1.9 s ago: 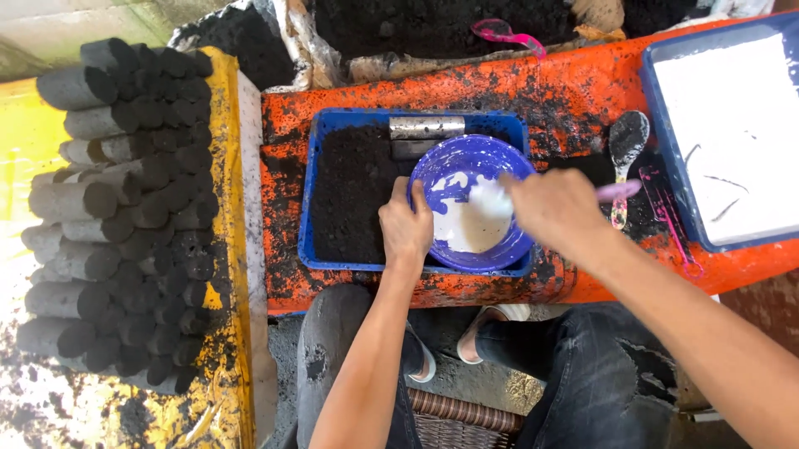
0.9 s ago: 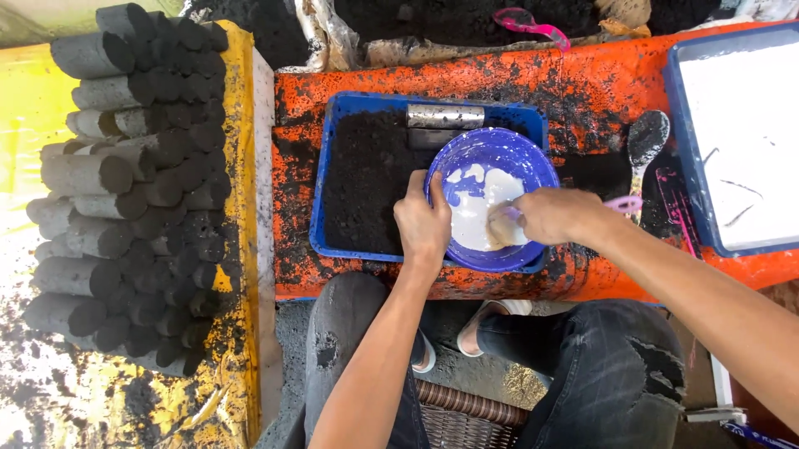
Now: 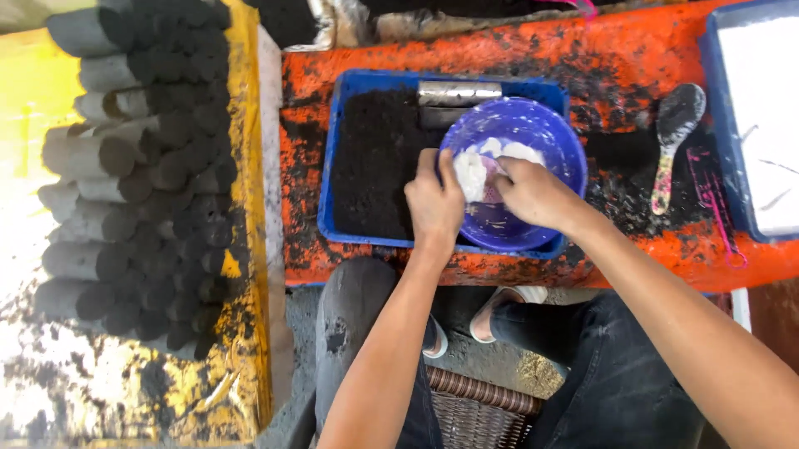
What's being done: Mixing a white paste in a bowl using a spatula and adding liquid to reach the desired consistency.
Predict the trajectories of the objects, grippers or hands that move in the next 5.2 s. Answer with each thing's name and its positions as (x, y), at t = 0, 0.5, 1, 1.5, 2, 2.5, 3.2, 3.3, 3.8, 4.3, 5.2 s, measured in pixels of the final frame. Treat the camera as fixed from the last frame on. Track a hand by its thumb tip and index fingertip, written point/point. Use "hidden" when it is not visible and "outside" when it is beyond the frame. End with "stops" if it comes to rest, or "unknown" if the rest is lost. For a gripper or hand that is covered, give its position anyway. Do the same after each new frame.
lilac plastic spatula: (518, 187) (645, 130) (757, 74) (779, 57) outside (768, 88) (738, 94) (735, 95) (708, 103) (717, 103) (692, 110)
right hand: (487, 177)/(488, 180) (618, 123)/(622, 131) (731, 64)/(776, 36) (752, 43)/outside (758, 70)/(791, 30) (661, 93)/(734, 82) (656, 109)/(680, 64) (653, 110)/(689, 69) (652, 116)/(671, 86) (604, 140)/(666, 70) (627, 113)/(652, 84)

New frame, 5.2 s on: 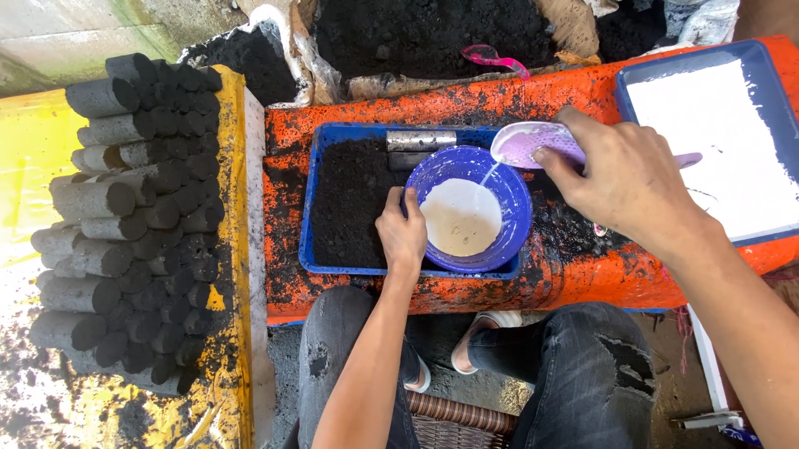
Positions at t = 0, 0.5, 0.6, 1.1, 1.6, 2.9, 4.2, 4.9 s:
lilac plastic spatula: (589, 151) (599, 148) (598, 149) (591, 160) (599, 152) (532, 183) (511, 188) (510, 190)
right hand: (543, 154)/(560, 132) (535, 155)/(570, 122) (535, 156)/(569, 121) (558, 146)/(561, 135) (536, 142)/(571, 156) (518, 202)/(508, 160) (493, 206)/(490, 166) (493, 200)/(488, 170)

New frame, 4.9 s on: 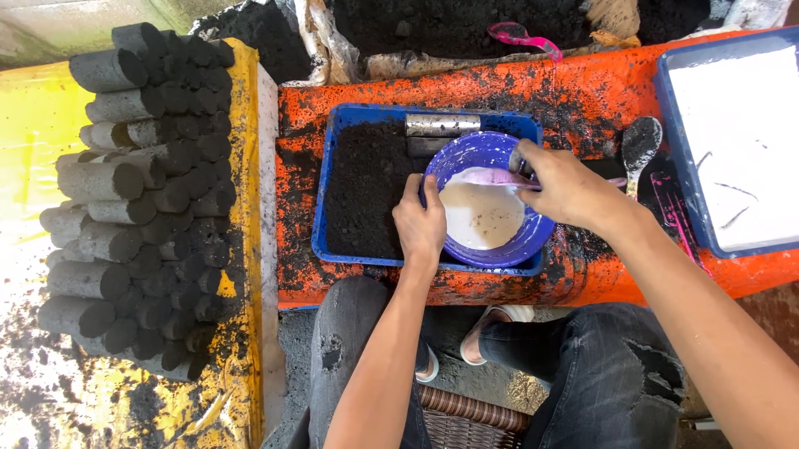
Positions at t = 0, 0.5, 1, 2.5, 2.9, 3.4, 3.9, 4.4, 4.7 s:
lilac plastic spatula: (537, 182) (559, 171) (515, 214) (539, 230) (526, 172) (541, 184) (552, 207) (490, 222) (537, 193)
right hand: (518, 192)/(514, 160) (540, 179)/(530, 155) (486, 219)/(490, 214) (513, 241)/(510, 243) (507, 177)/(489, 172) (530, 195)/(528, 204) (530, 232)/(530, 234) (470, 226)/(472, 233) (511, 197)/(510, 203)

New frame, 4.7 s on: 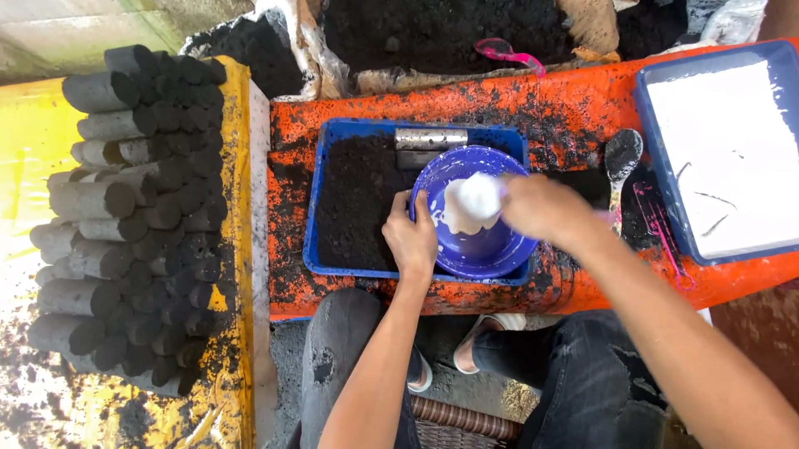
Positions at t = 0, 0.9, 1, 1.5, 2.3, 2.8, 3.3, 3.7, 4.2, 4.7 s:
lilac plastic spatula: (524, 206) (498, 212) (494, 231) (532, 179) (506, 255) (528, 226) (521, 208) (523, 206) (529, 201) (530, 212)
right hand: (499, 210)/(499, 216) (473, 215)/(469, 205) (469, 241)/(465, 236) (511, 182)/(491, 164) (477, 254)/(467, 237) (506, 220)/(499, 197) (487, 206)/(496, 191) (493, 200)/(505, 180) (498, 196)/(515, 170) (515, 200)/(509, 183)

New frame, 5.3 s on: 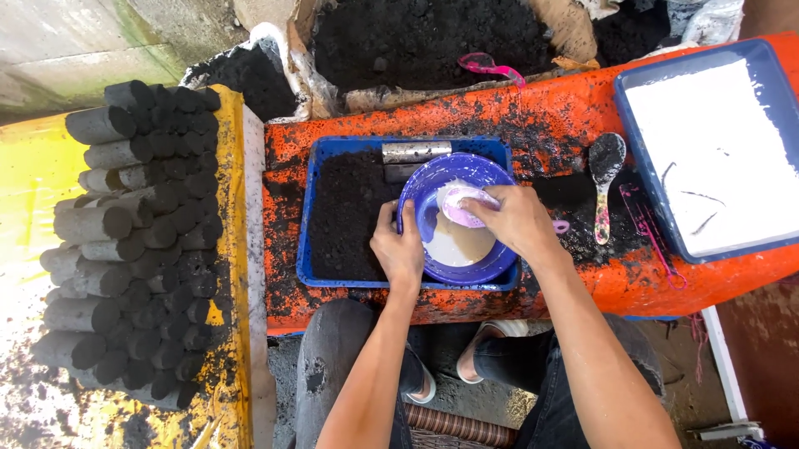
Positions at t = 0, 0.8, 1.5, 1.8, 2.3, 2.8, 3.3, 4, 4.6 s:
lilac plastic spatula: (502, 212) (503, 212) (504, 212) (502, 212) (492, 227) (495, 222) (505, 216) (511, 211) (532, 213)
right hand: (466, 207)/(475, 203) (476, 194)/(481, 212) (455, 209)/(484, 206) (461, 217)/(483, 207) (468, 238)/(467, 204) (467, 233)/(467, 208) (473, 230)/(475, 199) (484, 216)/(486, 212) (501, 229)/(508, 237)

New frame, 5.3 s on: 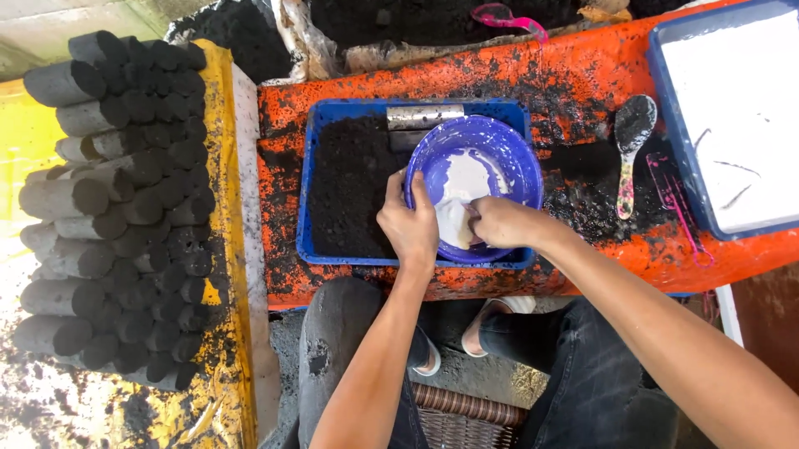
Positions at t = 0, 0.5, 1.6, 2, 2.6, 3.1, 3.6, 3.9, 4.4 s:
lilac plastic spatula: (493, 222) (542, 162) (481, 213) (541, 161) (550, 201) (478, 223) (540, 172) (549, 194) (497, 214)
right hand: (472, 228)/(472, 230) (514, 168)/(506, 150) (469, 223)/(463, 222) (523, 163)/(506, 158) (516, 213)/(525, 213) (455, 225)/(456, 222) (524, 179)/(508, 168) (519, 203)/(522, 201) (474, 208)/(463, 188)

